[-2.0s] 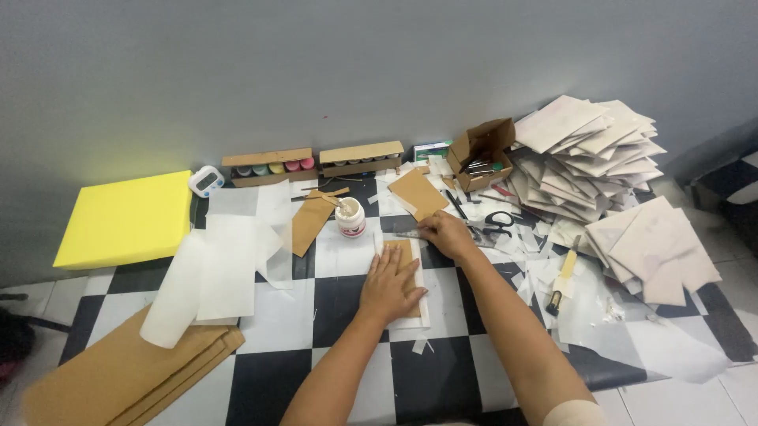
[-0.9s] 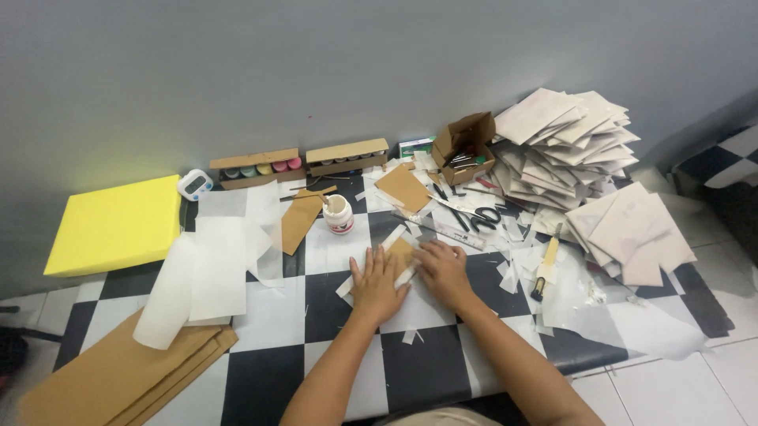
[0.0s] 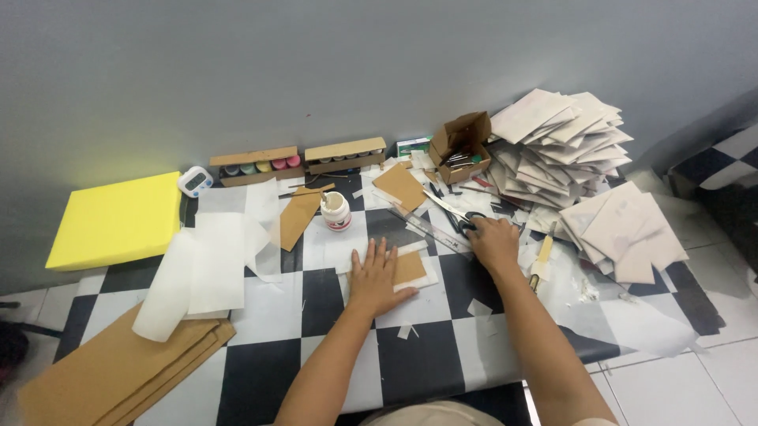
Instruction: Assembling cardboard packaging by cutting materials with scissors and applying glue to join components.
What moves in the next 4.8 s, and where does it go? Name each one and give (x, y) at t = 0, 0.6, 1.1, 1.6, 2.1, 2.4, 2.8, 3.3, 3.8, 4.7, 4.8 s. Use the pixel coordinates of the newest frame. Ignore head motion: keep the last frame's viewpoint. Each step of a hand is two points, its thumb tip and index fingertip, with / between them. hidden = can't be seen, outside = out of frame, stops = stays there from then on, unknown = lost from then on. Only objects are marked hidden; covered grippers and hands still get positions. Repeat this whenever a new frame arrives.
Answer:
brown cardboard panel with white paper border: (387, 273) (376, 263) (371, 268) (372, 268) (367, 267) (369, 278) (368, 285) (391, 286) (411, 217) (383, 218) (383, 217)
black-handled scissors: (458, 214) (483, 233) (464, 267) (473, 254) (470, 238) (456, 269) (464, 288) (441, 249) (456, 233) (453, 272) (453, 275)
left hand: (417, 289)/(396, 250) (401, 274)/(397, 249) (404, 272)/(400, 250) (398, 260)/(395, 246) (414, 246)/(416, 238) (392, 265)/(390, 253) (385, 277)/(383, 263) (407, 285)/(409, 271) (396, 233)/(372, 215) (405, 209)/(380, 209) (401, 205)/(377, 209)
right hand: (470, 231)/(472, 220) (464, 268)/(467, 244) (481, 292)/(469, 261) (476, 288)/(474, 244) (466, 267)/(484, 227) (471, 295)/(463, 267) (469, 307)/(464, 298) (431, 276)/(436, 246) (446, 239)/(453, 225) (462, 302)/(461, 286) (462, 310)/(462, 298)

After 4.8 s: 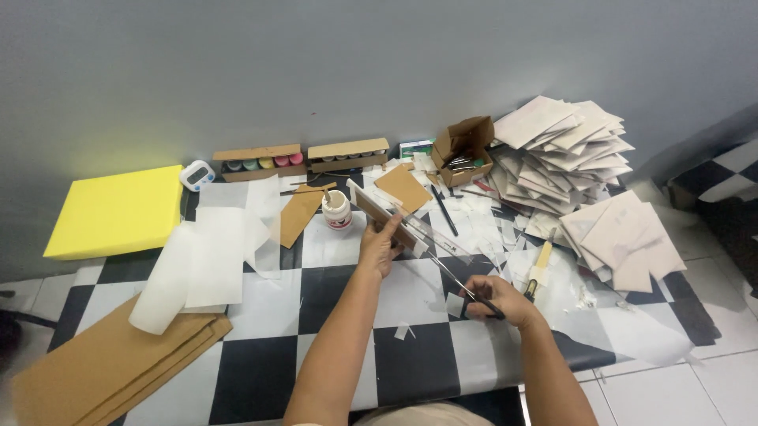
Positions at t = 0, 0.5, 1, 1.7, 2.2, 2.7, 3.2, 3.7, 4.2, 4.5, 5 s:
brown cardboard panel with white paper border: (385, 218) (383, 220) (387, 220) (384, 217) (403, 218) (426, 231) (396, 221) (373, 209) (376, 208) (377, 208) (413, 239)
black-handled scissors: (454, 278) (447, 276) (447, 275) (460, 275) (451, 237) (465, 229) (458, 232) (437, 283) (437, 281) (439, 279) (469, 236)
left hand: (404, 206)/(379, 210) (402, 206)/(380, 212) (408, 211)/(383, 211) (405, 204)/(371, 208) (438, 228)/(385, 213) (407, 235)/(413, 228) (399, 225)/(401, 213) (384, 199)/(371, 208) (391, 202)/(372, 207) (392, 202)/(374, 207) (406, 233)/(420, 236)
right hand: (461, 314)/(461, 301) (452, 307)/(454, 299) (451, 305)/(448, 292) (456, 306)/(455, 284) (433, 255)/(441, 236) (446, 257)/(453, 240) (441, 250)/(447, 240) (429, 311)/(432, 298) (428, 309)/(430, 292) (431, 307)/(433, 290) (448, 254)/(459, 228)

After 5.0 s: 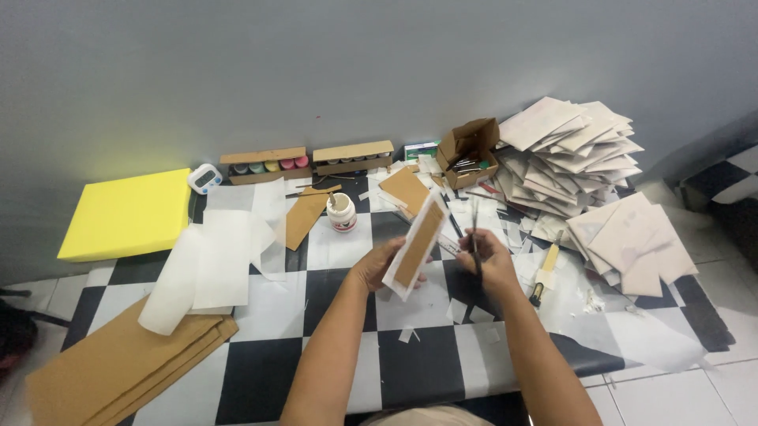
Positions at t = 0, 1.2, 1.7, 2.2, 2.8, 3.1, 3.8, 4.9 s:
brown cardboard panel with white paper border: (418, 244) (387, 209) (387, 213) (391, 215) (383, 205) (379, 196) (379, 197) (370, 211)
black-handled scissors: (475, 240) (474, 248) (466, 254) (468, 254) (460, 258) (451, 258) stops
left hand: (411, 237)/(426, 240) (389, 218)/(387, 212) (389, 222)/(387, 213) (391, 225)/(388, 219) (378, 213)/(379, 209) (379, 206)/(378, 198) (376, 205)/(378, 198) (391, 223)/(394, 219)
right hand: (453, 258)/(465, 232) (488, 272)/(461, 263) (485, 279)/(459, 274) (488, 277)/(462, 273) (457, 292)/(461, 265) (445, 283)/(456, 255) (450, 274)/(454, 253) (432, 280)/(447, 262)

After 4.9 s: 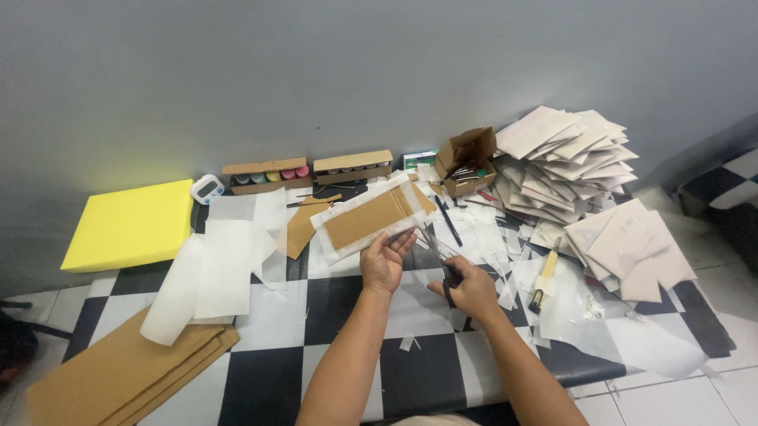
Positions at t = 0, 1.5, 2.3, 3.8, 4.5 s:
brown cardboard panel with white paper border: (368, 218) (408, 258) (399, 277) (412, 271) (393, 225)
black-handled scissors: (444, 265) (458, 241) (452, 259) (483, 241) (483, 232)
left hand: (389, 229)/(392, 226) (435, 250)/(437, 257) (409, 244)/(409, 236) (405, 237)/(408, 230) (389, 231)/(392, 236)
right hand: (430, 286)/(445, 268) (437, 258)/(449, 234) (458, 287)/(461, 256) (464, 249)/(467, 236) (456, 240)/(464, 228)

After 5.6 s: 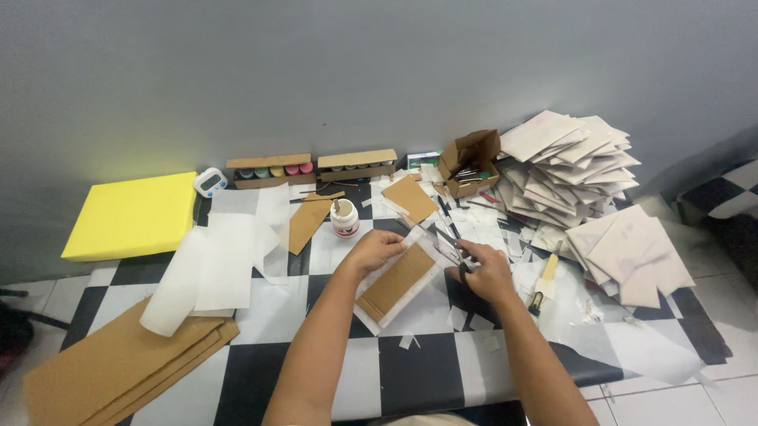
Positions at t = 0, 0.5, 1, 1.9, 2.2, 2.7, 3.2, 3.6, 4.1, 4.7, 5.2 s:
brown cardboard panel with white paper border: (396, 282) (385, 281) (382, 279) (396, 276) (402, 280) (402, 280) (403, 278) (403, 273) (434, 220) (397, 195) (393, 191)
black-handled scissors: (459, 252) (459, 254) (459, 255) (451, 263) (448, 262) (447, 266) (449, 266) (468, 245) (498, 235) (464, 261) (456, 255)
left hand: (408, 247)/(409, 243) (406, 254)/(406, 247) (403, 258)/(404, 251) (411, 244)/(417, 235) (419, 254)/(424, 244) (422, 252)/(426, 242) (419, 250)/(425, 240) (421, 257)/(428, 248) (439, 254)/(430, 269) (397, 220)/(401, 218) (400, 218)/(403, 214)
right hand: (451, 271)/(457, 243) (485, 268)/(466, 244) (486, 269)/(464, 244) (449, 284)/(460, 262) (443, 284)/(458, 262) (441, 290)/(458, 268) (441, 288)/(455, 270) (446, 272)/(452, 246) (460, 237)/(482, 232) (463, 275)/(463, 254) (463, 268)/(461, 247)

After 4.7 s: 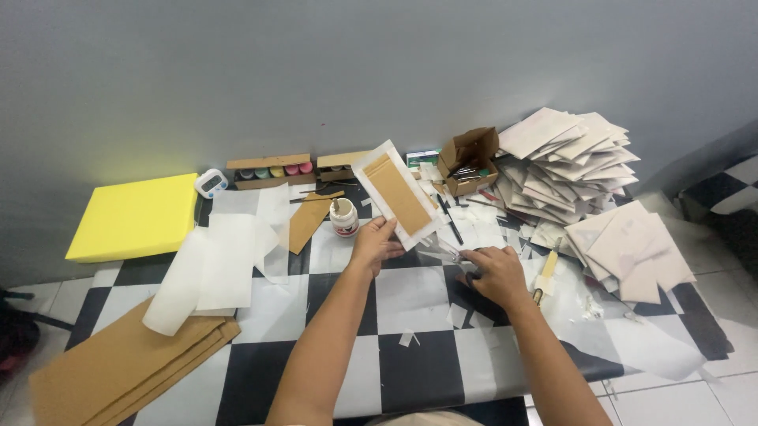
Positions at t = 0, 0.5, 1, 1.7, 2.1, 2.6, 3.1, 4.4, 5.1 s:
brown cardboard panel with white paper border: (396, 195) (392, 191) (387, 193) (378, 216) (379, 216) (379, 236) (378, 229) (381, 256) (376, 269)
black-handled scissors: (463, 260) (455, 254) (451, 258) (438, 257) (437, 259) (467, 238) (440, 263) (483, 250) (497, 251)
left hand: (396, 220)/(400, 218) (399, 218)/(402, 214) (399, 217)/(399, 210) (412, 223)/(400, 226) (411, 227)/(400, 230) (405, 248)/(392, 247) (414, 233)/(408, 235) (430, 272)/(432, 278) (407, 274)/(391, 250)
right hand: (462, 274)/(462, 253) (463, 267)/(460, 246) (454, 270)/(454, 250) (427, 273)/(440, 257) (425, 275)/(435, 264) (461, 266)/(475, 240) (438, 290)/(444, 265) (482, 271)/(494, 243) (450, 251)/(447, 244)

